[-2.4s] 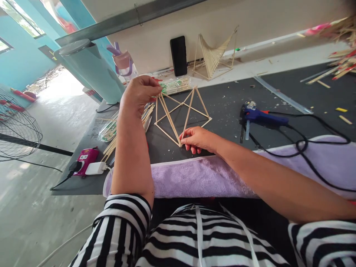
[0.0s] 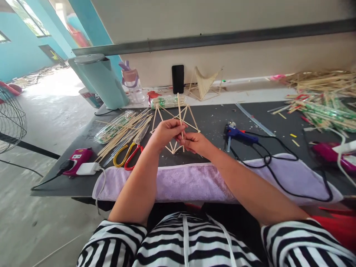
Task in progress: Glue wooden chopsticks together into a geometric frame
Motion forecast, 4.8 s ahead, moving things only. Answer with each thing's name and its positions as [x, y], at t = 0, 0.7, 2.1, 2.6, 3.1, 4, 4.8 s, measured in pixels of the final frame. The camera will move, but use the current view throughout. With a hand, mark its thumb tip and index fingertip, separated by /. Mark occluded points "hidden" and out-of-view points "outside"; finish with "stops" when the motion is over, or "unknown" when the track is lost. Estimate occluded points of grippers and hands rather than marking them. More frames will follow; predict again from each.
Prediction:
wooden chopstick: [180, 116] [163, 118] [166, 127] [166, 128] [166, 128] [165, 123] [152, 115]
blue hot glue gun: [239, 134] [239, 134] [239, 134] [239, 134] [239, 134] [235, 131] [208, 134]
left hand: [187, 127]/[187, 128] [165, 116]/[162, 118] [169, 125]/[166, 128] [169, 124]/[165, 128] [168, 124]/[166, 129] [162, 113]/[160, 117] [144, 106]/[145, 110]
right hand: [179, 141]/[183, 146] [182, 140]/[182, 142] [181, 146]/[181, 147] [181, 146]/[181, 148] [183, 140]/[184, 142] [244, 136]/[241, 124] [198, 146]/[197, 145]

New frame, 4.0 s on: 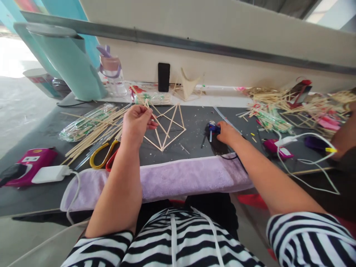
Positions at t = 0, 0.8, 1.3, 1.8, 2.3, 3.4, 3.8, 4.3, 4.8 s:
wooden chopstick: [156, 119] [143, 109] [135, 106] [135, 106] [136, 105] [152, 114] [171, 133] stops
blue hot glue gun: [214, 130] [198, 130] [195, 132] [195, 133] [194, 134] [195, 129] [209, 121] [205, 123] [203, 123]
left hand: [154, 109]/[151, 112] [135, 99]/[135, 103] [130, 98]/[133, 97] [130, 99]/[133, 97] [131, 100]/[134, 101] [151, 106]/[152, 109] [178, 129]/[173, 131] stops
right hand: [221, 134]/[218, 124] [190, 142]/[188, 141] [185, 142]/[187, 144] [184, 142]/[186, 145] [183, 143]/[187, 148] [184, 137]/[188, 140] [194, 128]/[194, 131] [191, 129]/[194, 134] [191, 129]/[193, 138]

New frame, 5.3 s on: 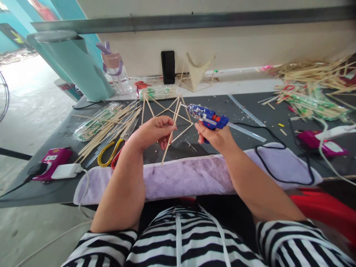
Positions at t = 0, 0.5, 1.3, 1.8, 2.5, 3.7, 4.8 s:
wooden chopstick: [171, 131] [172, 132] [171, 133] [166, 129] [151, 114] [162, 118] [164, 115]
blue hot glue gun: [207, 116] [208, 116] [208, 116] [214, 121] [218, 125] hidden [209, 132]
left hand: [179, 128]/[175, 130] [178, 129]/[176, 131] [178, 129]/[176, 131] [171, 121]/[171, 123] [151, 104]/[154, 106] [166, 112]/[164, 118] [155, 132]/[158, 130]

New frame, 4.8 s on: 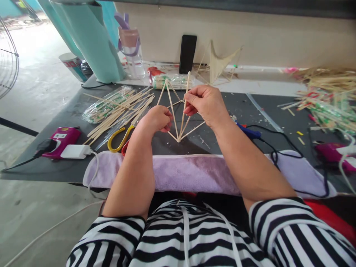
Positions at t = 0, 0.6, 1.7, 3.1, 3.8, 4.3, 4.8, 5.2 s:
wooden chopstick: [185, 105] [185, 106] [180, 107] [174, 110] [174, 109] [175, 110] stops
left hand: [169, 122]/[174, 121] [170, 124]/[175, 121] [171, 123]/[178, 114] [175, 117]/[180, 117] [173, 123]/[179, 120] [179, 129]/[178, 127] [180, 131]/[178, 130] [179, 132]/[178, 132]
right hand: [182, 93]/[186, 100] [181, 96]/[185, 99] [175, 97]/[180, 102] [170, 99]/[172, 103] [170, 98]/[172, 103] [171, 98]/[171, 102] [171, 98]/[172, 99] [173, 97]/[173, 96]

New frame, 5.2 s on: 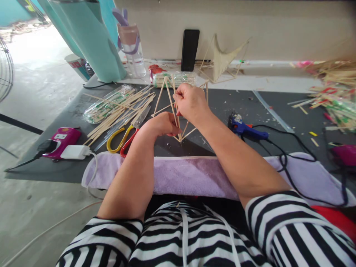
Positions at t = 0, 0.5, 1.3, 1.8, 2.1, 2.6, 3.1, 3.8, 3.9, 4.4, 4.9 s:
left hand: [179, 133]/[177, 132] [178, 133]/[177, 134] [179, 134]/[177, 133] [167, 114]/[168, 113] [166, 92]/[169, 98] [169, 84]/[171, 92] [170, 78]/[172, 91] [171, 79]/[171, 93] [172, 81]/[170, 95] [169, 84]/[168, 94] [173, 85]/[171, 92]
right hand: [173, 95]/[172, 95] [173, 97]/[171, 98] [172, 98]/[172, 102] [171, 98]/[171, 102] [170, 98]/[172, 103] [172, 98]/[172, 104] [170, 97]/[170, 104] stops

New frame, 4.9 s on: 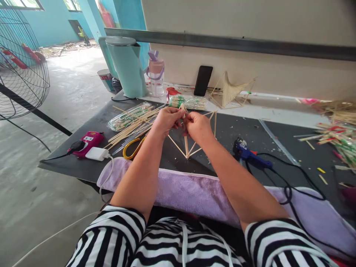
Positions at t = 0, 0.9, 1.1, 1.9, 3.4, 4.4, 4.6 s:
left hand: [189, 110]/[186, 115] [185, 111]/[185, 114] [185, 111]/[184, 114] [185, 109]/[186, 115] [186, 151]/[186, 147] [187, 152]/[185, 151] [182, 139]/[180, 140]

